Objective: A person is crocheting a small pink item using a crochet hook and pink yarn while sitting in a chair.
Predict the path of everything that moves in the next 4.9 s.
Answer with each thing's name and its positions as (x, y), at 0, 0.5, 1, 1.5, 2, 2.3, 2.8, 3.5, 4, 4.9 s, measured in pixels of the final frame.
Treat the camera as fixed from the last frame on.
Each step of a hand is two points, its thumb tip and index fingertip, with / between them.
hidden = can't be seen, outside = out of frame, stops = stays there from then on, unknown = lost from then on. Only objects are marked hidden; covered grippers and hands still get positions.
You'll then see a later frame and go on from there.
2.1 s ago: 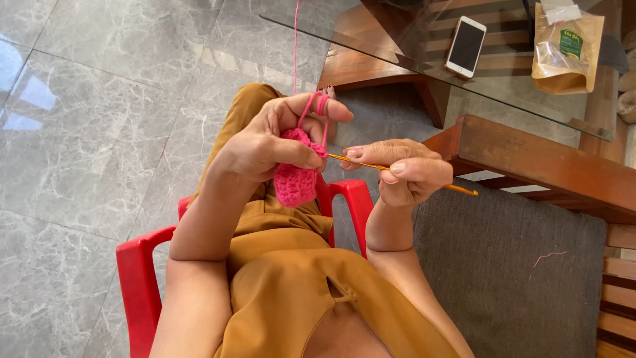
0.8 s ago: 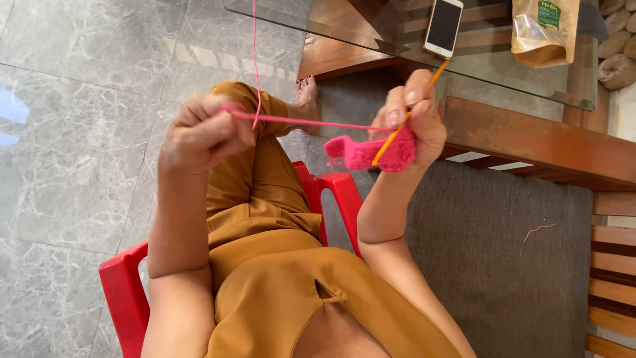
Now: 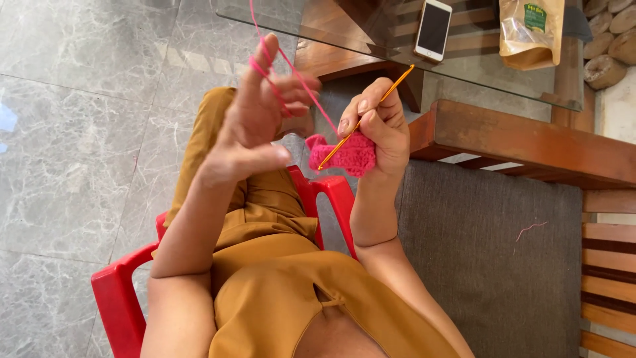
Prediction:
orange crochet hook: (366, 117) (359, 121) (355, 113) (358, 121) (343, 113) (346, 105) (345, 132) (367, 109) (382, 125) (346, 159)
small pink crochet piece: (344, 155) (335, 159) (335, 149) (301, 150) (294, 135) (295, 135) (298, 131) (305, 142) (303, 148) (291, 135)
left hand: (293, 154)/(272, 40) (291, 97)/(257, 120) (326, 154)/(278, 50) (312, 150)/(246, 49) (320, 130)/(238, 52) (305, 133)/(259, 49) (310, 135)/(258, 49) (304, 139)/(282, 69) (302, 141)/(281, 68) (284, 114)/(270, 88)
right hand: (365, 114)/(366, 111) (359, 115)/(360, 111) (355, 109)/(357, 106) (355, 120)/(361, 117) (330, 112)/(337, 108) (339, 104)/(346, 100) (337, 125)/(344, 138) (370, 107)/(370, 106) (380, 118)/(381, 117) (327, 147)/(343, 159)

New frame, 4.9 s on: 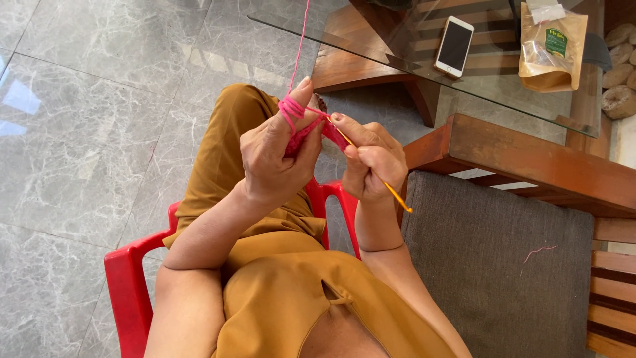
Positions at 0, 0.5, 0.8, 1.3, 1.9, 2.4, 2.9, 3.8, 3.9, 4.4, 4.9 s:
orange crochet hook: (367, 163) (362, 154) (369, 150) (399, 143) (368, 123) (353, 139) (389, 147) (396, 155) (397, 143) (357, 113) (366, 125)
small pink crochet piece: (316, 135) (313, 129) (326, 142) (325, 138) (329, 143) (317, 133) (322, 136) (317, 152) (319, 155) (340, 151) (339, 152)
left hand: (311, 115)/(303, 89) (318, 119)/(284, 75) (331, 137)/(313, 66) (320, 133)/(304, 71) (336, 136)/(316, 71) (340, 126)/(311, 67) (329, 127)/(306, 74) (319, 145)/(316, 102) (321, 150)/(320, 109) (338, 122)/(317, 99) (344, 130)/(284, 36)
right hand: (351, 150)/(364, 163) (347, 155)/(357, 152) (364, 154)/(375, 148) (392, 139)/(395, 141) (371, 121)/(382, 120) (338, 140)/(348, 146) (394, 154)/(397, 150) (394, 156)/(404, 154) (400, 141)/(407, 142) (370, 107)/(369, 107) (365, 124)/(373, 118)

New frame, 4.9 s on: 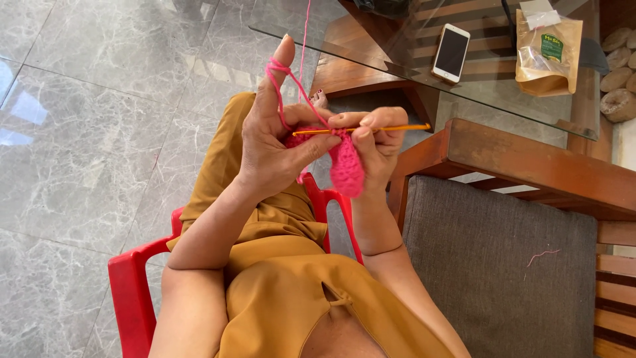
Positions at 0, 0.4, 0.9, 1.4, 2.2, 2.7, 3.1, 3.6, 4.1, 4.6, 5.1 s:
orange crochet hook: (362, 130) (353, 133) (371, 138) (391, 160) (360, 140) (349, 135) (343, 140) (373, 148) (367, 163) (346, 147) (345, 146)
small pink crochet piece: (336, 156) (313, 140) (325, 149) (322, 155) (331, 160) (323, 158) (317, 162) (316, 156) (319, 158) (327, 175) (324, 172)
left hand: (341, 135)/(282, 46) (333, 121)/(271, 68) (330, 140)/(275, 57) (324, 140)/(271, 50) (340, 137)/(294, 67) (331, 124)/(285, 62) (317, 126)/(294, 58) (306, 125)/(277, 56) (313, 128)/(258, 47) (333, 149)/(271, 62) (320, 134)/(297, 53)
right hand: (361, 129)/(369, 123) (345, 135)/(363, 135) (377, 143)/(376, 141) (390, 162)/(399, 157) (358, 141)/(370, 138) (342, 138)/(360, 140) (339, 143)/(342, 144) (373, 150)/(380, 152) (361, 165)/(382, 167) (341, 156)/(353, 152) (345, 151)/(353, 148)

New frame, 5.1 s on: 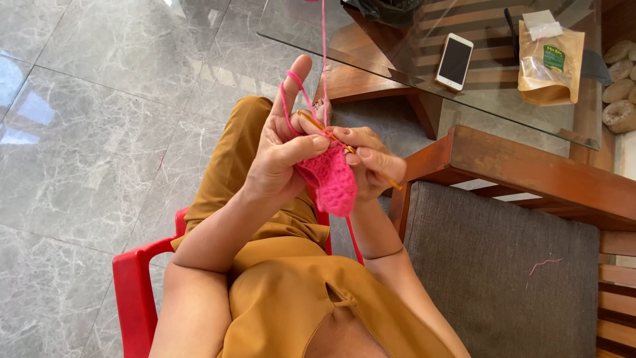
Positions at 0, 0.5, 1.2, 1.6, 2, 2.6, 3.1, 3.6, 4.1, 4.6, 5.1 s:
orange crochet hook: (350, 150) (363, 165) (385, 168) (396, 151) (394, 173) (397, 181) (387, 186) (373, 183) (388, 197) (375, 204) (389, 165)
small pink crochet piece: (329, 175) (316, 168) (316, 166) (323, 170) (323, 173) (320, 176) (297, 193) (301, 172) (290, 202) (286, 201) (305, 198)
left hand: (325, 138)/(305, 60) (314, 138)/(288, 56) (310, 143)/(294, 65) (327, 156)/(326, 109) (320, 152)/(319, 98) (334, 175)/(339, 100) (312, 184)/(352, 140) (323, 187)/(344, 154) (309, 197)/(358, 168) (303, 186)/(347, 154) (323, 193)/(350, 158)
right hand: (349, 155)/(357, 153) (360, 167)/(375, 168) (382, 162)/(394, 166) (403, 149)/(408, 148) (394, 178)/(405, 170) (394, 192)/(400, 184) (379, 194)/(387, 187) (359, 182)/(366, 182) (375, 196)/(374, 202) (362, 204)/(379, 205) (379, 167)/(391, 160)

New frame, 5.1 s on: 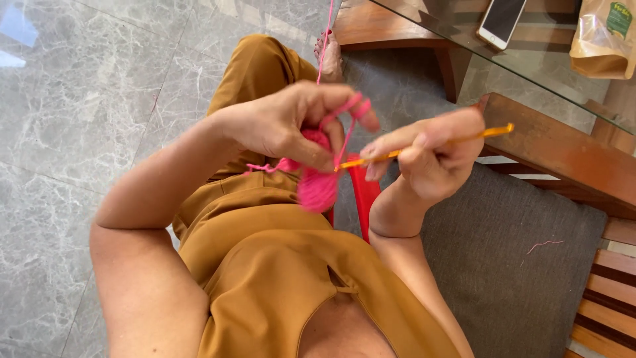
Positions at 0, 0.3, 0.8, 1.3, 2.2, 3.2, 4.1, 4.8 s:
orange crochet hook: (423, 147) (403, 87) (388, 76) (390, 84) (414, 78) (424, 122) (378, 99) (459, 101)
small pink crochet piece: (315, 174) (357, 107) (358, 106) (353, 109) (337, 104) (338, 96) (343, 116) (406, 137)
left hand: (337, 171)/(373, 131) (364, 93)/(344, 48) (367, 104)/(351, 52) (367, 98)/(348, 57) (349, 82)/(330, 47) (351, 80)/(330, 57) (369, 117)/outside (251, 60)/(265, 60)
right hand: (412, 148)/(427, 141) (412, 80)/(415, 84) (402, 72)/(407, 77) (402, 88)/(410, 90) (432, 75)/(438, 74) (423, 125)/(433, 133) (389, 99)/(396, 95) (478, 93)/(476, 86)

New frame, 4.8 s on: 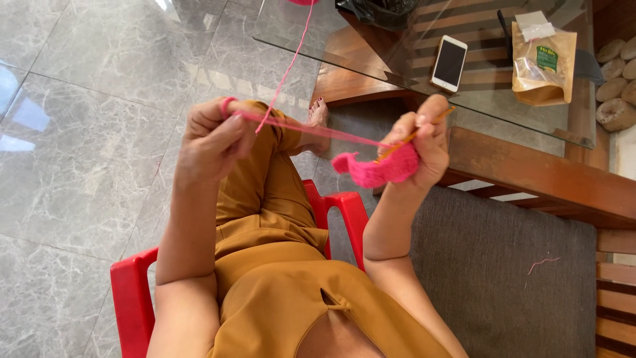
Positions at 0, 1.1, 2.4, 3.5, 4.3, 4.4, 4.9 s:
orange crochet hook: (415, 133) (430, 156) (371, 126) (382, 157) (392, 139) (394, 138) (375, 169)
small pink crochet piece: (379, 167) (387, 188) (329, 145) (338, 151) (325, 163) (328, 166) (318, 148)
left hand: (242, 118)/(254, 117) (305, 163)/(274, 174) (346, 136)/(266, 65) (350, 157)/(282, 76) (325, 157)/(307, 80) (325, 157)/(307, 85) (316, 125)/(291, 87)
right hand: (428, 125)/(426, 120) (446, 132)/(440, 138) (377, 125)/(381, 124) (379, 160)/(387, 164) (394, 133)/(397, 136) (396, 130)/(398, 131) (364, 159)/(375, 173)

